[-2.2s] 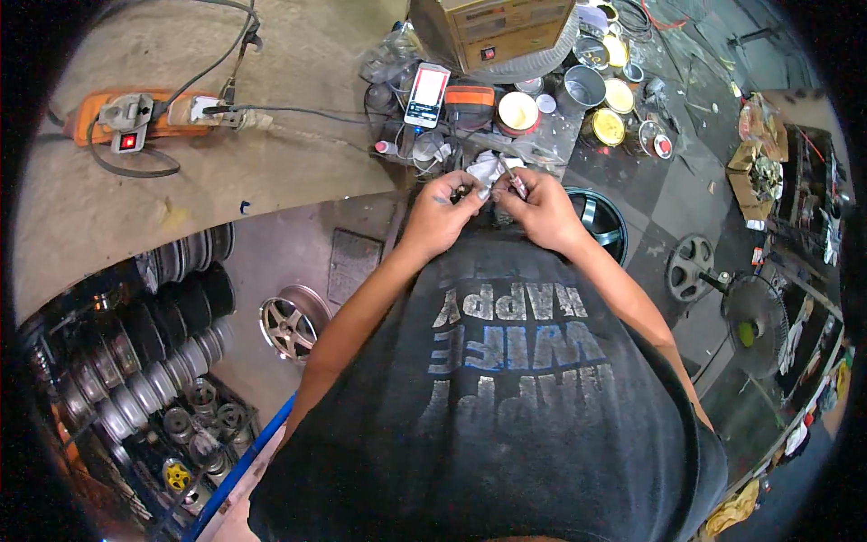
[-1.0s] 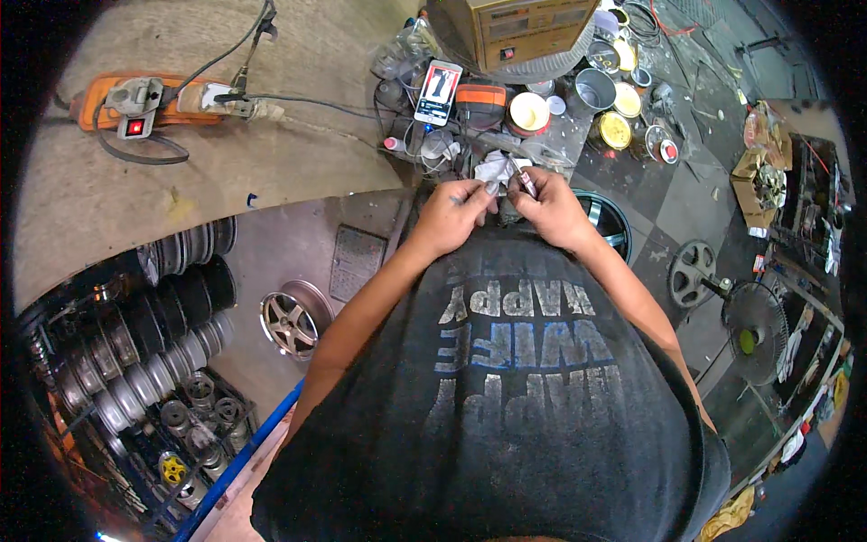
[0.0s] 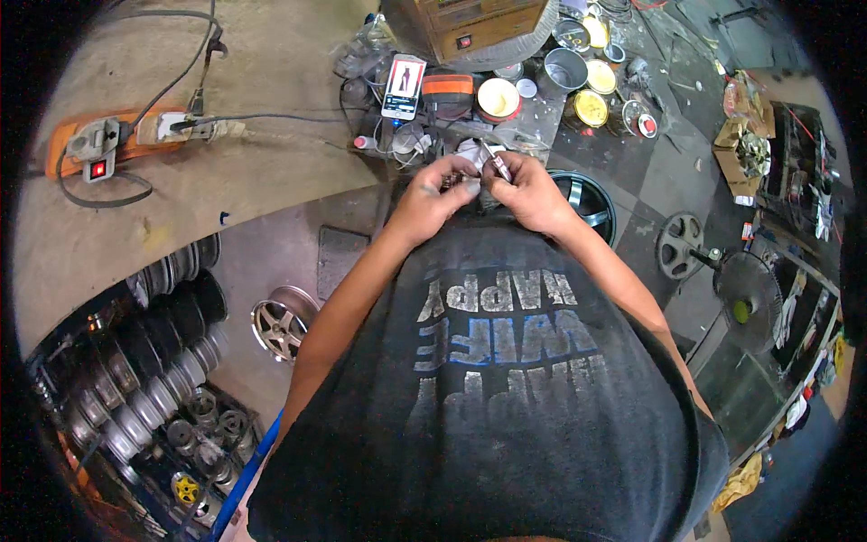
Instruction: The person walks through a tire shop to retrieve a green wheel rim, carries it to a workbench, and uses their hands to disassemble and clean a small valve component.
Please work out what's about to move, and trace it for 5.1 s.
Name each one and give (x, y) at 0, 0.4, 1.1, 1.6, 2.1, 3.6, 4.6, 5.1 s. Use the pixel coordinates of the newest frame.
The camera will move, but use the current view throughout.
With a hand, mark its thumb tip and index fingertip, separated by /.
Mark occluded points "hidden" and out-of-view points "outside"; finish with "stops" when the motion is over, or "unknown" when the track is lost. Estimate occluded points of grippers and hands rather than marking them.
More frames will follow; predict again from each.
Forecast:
small metal valve component: (465, 180) (472, 183) (480, 189) (471, 188) (465, 177) (451, 172) (446, 175) (443, 172)
left hand: (472, 184)/(474, 179) (471, 187)/(472, 198) (484, 188)/(488, 187) (475, 185)/(480, 186) (470, 177)/(475, 178) (460, 172)/(460, 164) (452, 176)/(454, 168) (452, 173)/(452, 166)
right hand: (490, 185)/(488, 184) (491, 189)/(490, 191) (500, 193)/(497, 194) (497, 192)/(496, 191) (495, 184)/(500, 189) (506, 177)/(508, 169) (506, 171)/(502, 158) (501, 173)/(490, 166)

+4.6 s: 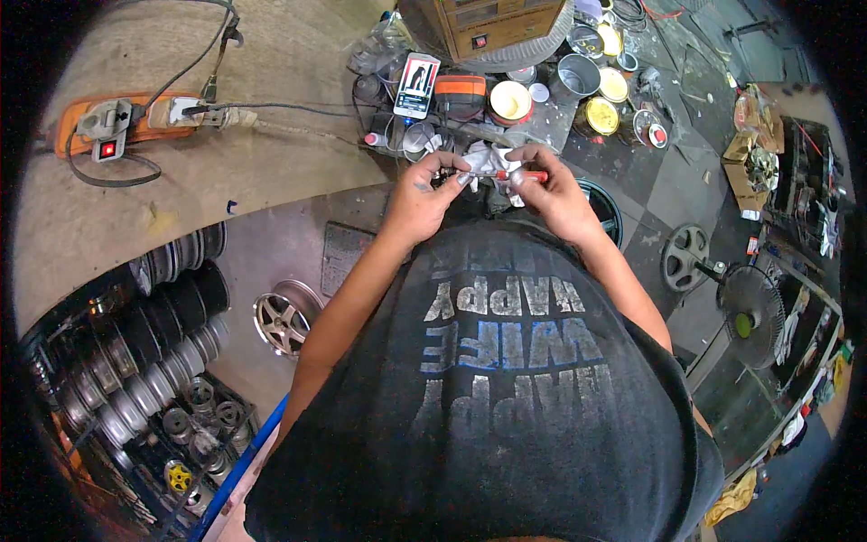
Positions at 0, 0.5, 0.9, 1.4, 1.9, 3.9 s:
small red-handled screwdriver: (515, 175) (512, 178) (524, 179) (518, 170) (519, 167) (535, 174)
small metal valve component: (457, 175) (454, 172) (456, 171) (469, 175) (460, 169) (417, 227)
left hand: (463, 176)/(466, 168) (463, 173)/(464, 166) (466, 173)/(467, 166) (473, 180)/(476, 172) (468, 172)/(470, 166) (417, 219)/(420, 220)
right hand: (517, 174)/(513, 160) (512, 175)/(501, 168) (516, 183)/(510, 178) (497, 182)/(500, 177) (500, 174)/(505, 175) (538, 159)/(538, 165)

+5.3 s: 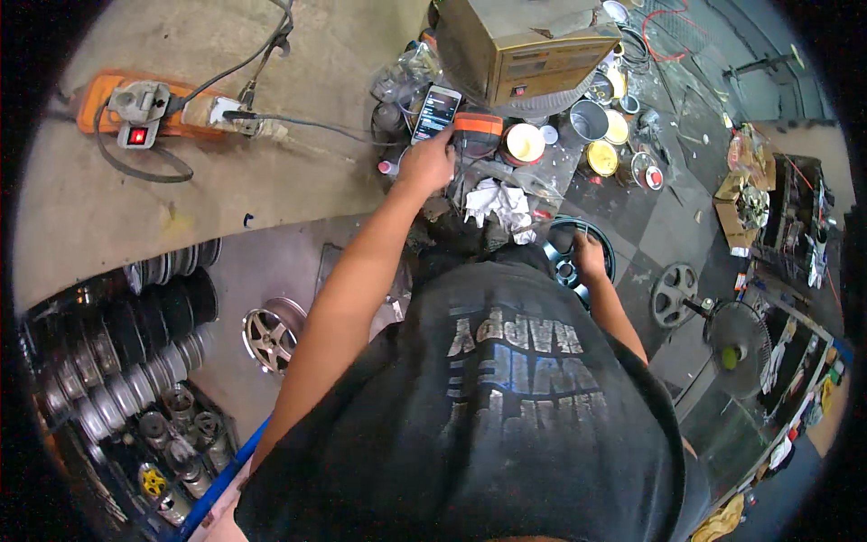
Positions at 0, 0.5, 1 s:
left hand: (453, 151)/(453, 134) (436, 133)/(446, 112) (452, 176)/(445, 177)
right hand: (577, 230)/(573, 240) (590, 262)/(586, 271) (589, 230)/(585, 236)

